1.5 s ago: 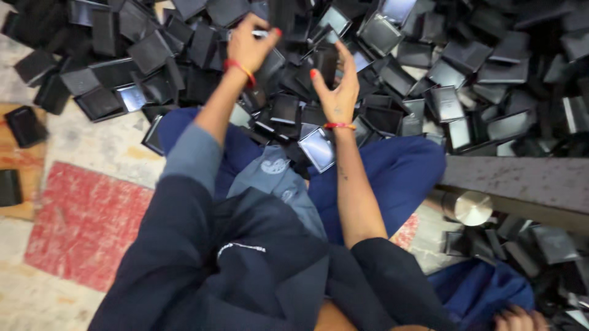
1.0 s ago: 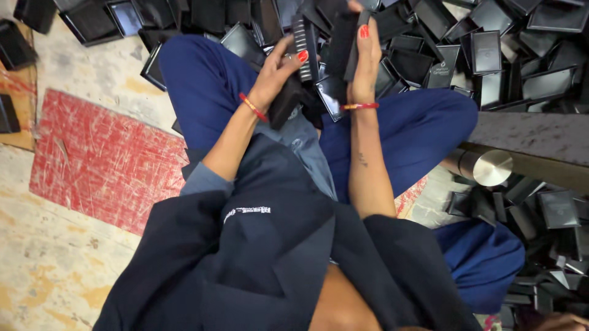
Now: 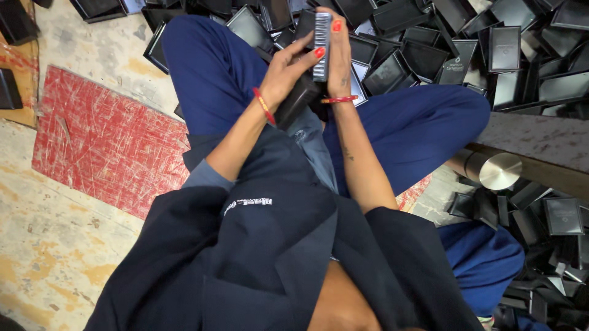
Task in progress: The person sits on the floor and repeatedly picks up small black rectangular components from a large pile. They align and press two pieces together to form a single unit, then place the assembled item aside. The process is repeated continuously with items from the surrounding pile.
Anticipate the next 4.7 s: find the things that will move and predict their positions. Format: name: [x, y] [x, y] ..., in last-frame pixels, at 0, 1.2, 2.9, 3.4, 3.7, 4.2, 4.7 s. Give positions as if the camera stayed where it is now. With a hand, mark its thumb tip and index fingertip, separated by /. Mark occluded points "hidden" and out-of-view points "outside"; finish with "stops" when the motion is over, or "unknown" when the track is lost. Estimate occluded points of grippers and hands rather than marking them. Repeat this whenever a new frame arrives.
black plastic case lid: hidden hidden [386, 27] outside [315, 36] [307, 40] [303, 36]
black ribbed case half: hidden hidden hidden [321, 18] [297, 39] stops
left hand: [317, 53]/[317, 31] [166, 22]/outside unknown
right hand: [333, 28]/[324, 11] [277, 67]/[279, 22] [404, 18]/[386, 3] [369, 4]/outside [304, 38]/[321, 6] [313, 29]/[314, 6] [306, 31]/[310, 9]

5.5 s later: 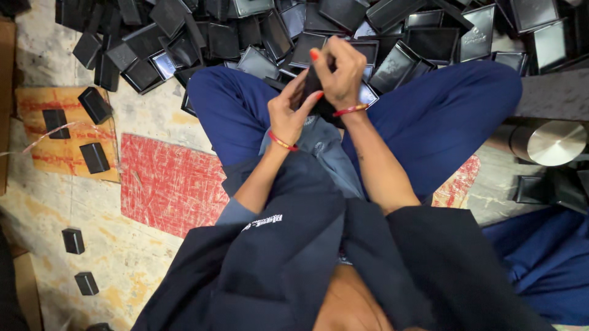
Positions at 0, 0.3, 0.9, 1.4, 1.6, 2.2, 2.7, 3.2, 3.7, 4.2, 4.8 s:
black plastic case lid: hidden hidden hidden outside outside [350, 24] [357, 20] [350, 20] [374, 17] [369, 17] [373, 6]
left hand: [318, 94]/[307, 69] [298, 81]/[295, 72] outside [269, 3]/outside outside outside [277, 9]/outside [281, 18]/[261, 6] [309, 22]/[283, 5] [280, 5]/[286, 11] [289, 44]/[279, 1]
right hand: [315, 49]/[331, 61] [316, 16]/[318, 19] outside outside outside outside outside outside outside outside outside

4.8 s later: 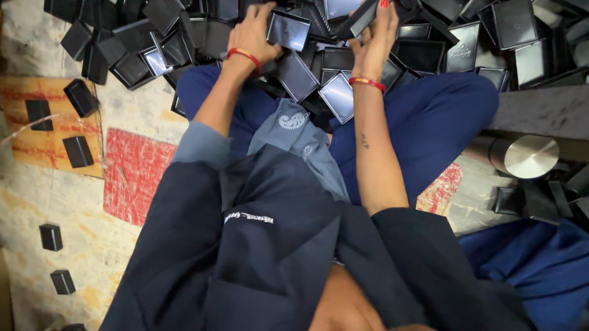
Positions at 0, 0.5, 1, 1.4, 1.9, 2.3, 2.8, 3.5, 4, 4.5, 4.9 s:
black plastic case lid: hidden hidden [270, 101] [270, 102] [276, 104] [274, 88] [268, 75] [278, 70] hidden hidden hidden
black ribbed case half: hidden hidden [266, 99] [266, 101] [272, 102] [270, 89] [266, 79] [276, 74] hidden hidden hidden
black plastic case lid: [364, 17] [319, 18] [309, 49] [298, 55] [293, 57] [289, 54] [257, 43] [276, 42] hidden hidden hidden
black ribbed case half: [288, 31] [293, 34] [286, 63] [285, 61] [286, 60] [285, 59] [256, 50] [277, 48] hidden hidden hidden
left hand: [282, 48]/[274, 6] [287, 58]/[293, 5] [282, 51]/[286, 50] [279, 51]/[285, 49] [280, 50]/[285, 44] [249, 31]/[258, 20] [234, 35]/[249, 19] [280, 68]/[270, 51] unknown
right hand: [385, 4]/outside [310, 28]/outside [314, 32]/[304, 15] [297, 45]/[290, 27] [292, 50]/[287, 29] [279, 54]/[290, 34] [266, 91]/[274, 53] [271, 89]/[277, 55] [295, 56]/[292, 36] [318, 49]/[319, 34] [307, 56]/[309, 33]

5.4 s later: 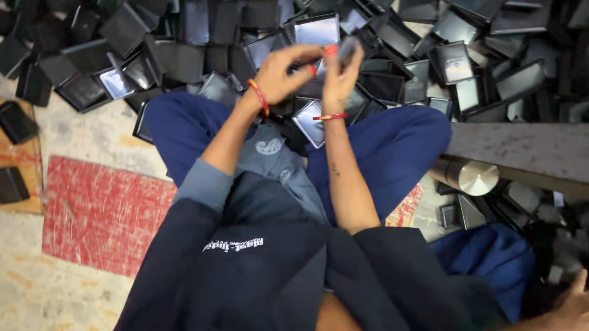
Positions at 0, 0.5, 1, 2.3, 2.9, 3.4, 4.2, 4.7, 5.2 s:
black plastic case lid: [346, 53] [343, 57] [291, 71] [283, 85] [293, 96] hidden hidden hidden hidden
black ribbed case half: hidden [301, 40] [267, 69] [274, 85] [295, 100] hidden hidden hidden hidden
black plastic case lid: hidden hidden hidden hidden hidden hidden [284, 63] [304, 65] [303, 52]
left hand: [309, 73]/[312, 52] [282, 36]/[281, 21] [267, 60]/[275, 55] [272, 83]/[273, 65] [301, 113]/[291, 94] unknown
right hand: [333, 47]/[355, 32] [368, 43]/[361, 30] [286, 74]/[291, 50] [280, 73]/[277, 56] [314, 57]/[313, 65] [275, 75]/[276, 73] [290, 82]/[292, 59] [286, 78]/[304, 50] [294, 48]/[310, 18]

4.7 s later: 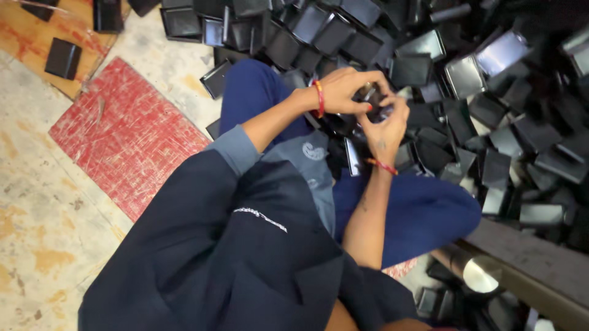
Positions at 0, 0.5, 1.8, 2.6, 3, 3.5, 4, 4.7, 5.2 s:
black plastic case lid: [379, 106] [384, 96] [364, 94] [356, 108] [360, 95] [366, 95] [362, 96] [353, 94] [350, 100]
black ribbed case half: hidden outside [344, 104] [350, 107] [354, 96] [361, 95] [356, 96] [348, 94] [345, 100]
left hand: [370, 109]/[384, 86] outside [344, 83]/[354, 78] [356, 83]/[364, 78] [351, 71]/[364, 76] [354, 76]/[364, 80] [350, 76]/[361, 81] [343, 76]/[355, 77] [343, 89]/[356, 85]
right hand: [359, 108]/[387, 94] [379, 89]/[404, 74] [358, 99]/[357, 88] [344, 116]/[363, 88] [352, 114]/[373, 83] [364, 106]/[385, 88] [357, 105]/[377, 88] [345, 103]/[362, 81] [333, 110]/[354, 89]

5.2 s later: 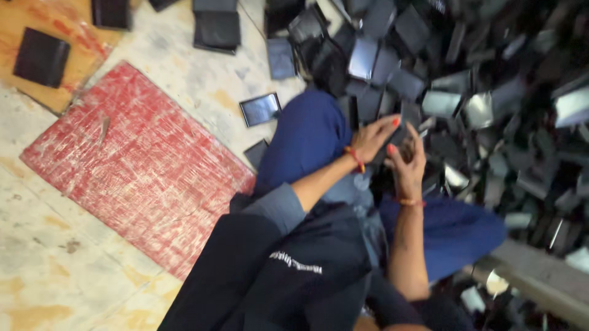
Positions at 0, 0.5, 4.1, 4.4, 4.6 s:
black plastic case lid: [399, 136] [412, 129] hidden hidden hidden
black ribbed case half: [395, 135] [410, 133] hidden hidden hidden
left hand: [393, 124]/[398, 117] [404, 143]/[403, 121] [314, 77]/[302, 31] [348, 65]/[342, 35] [363, 118]/[369, 99]
right hand: [390, 148]/[406, 127] [415, 132]/[428, 126] [405, 140]/[394, 126] unknown

